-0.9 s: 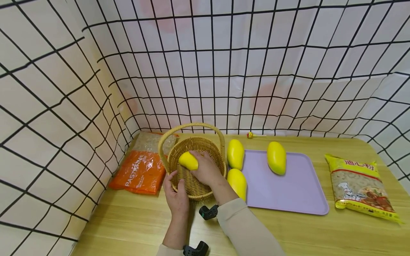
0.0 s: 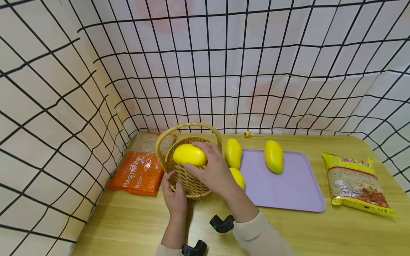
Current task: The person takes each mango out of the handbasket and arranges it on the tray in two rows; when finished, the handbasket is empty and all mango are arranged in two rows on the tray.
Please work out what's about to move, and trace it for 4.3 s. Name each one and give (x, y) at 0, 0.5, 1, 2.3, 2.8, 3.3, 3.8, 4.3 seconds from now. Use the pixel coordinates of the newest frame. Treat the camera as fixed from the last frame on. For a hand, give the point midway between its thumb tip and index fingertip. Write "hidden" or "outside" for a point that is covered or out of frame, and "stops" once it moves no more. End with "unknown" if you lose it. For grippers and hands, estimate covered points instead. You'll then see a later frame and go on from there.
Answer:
yellow mango: (190, 155) (226, 167) (257, 179) (277, 190) stops
right hand: (192, 154) (231, 162) (262, 164) (279, 173) (280, 173) (279, 172) (281, 172) (283, 174)

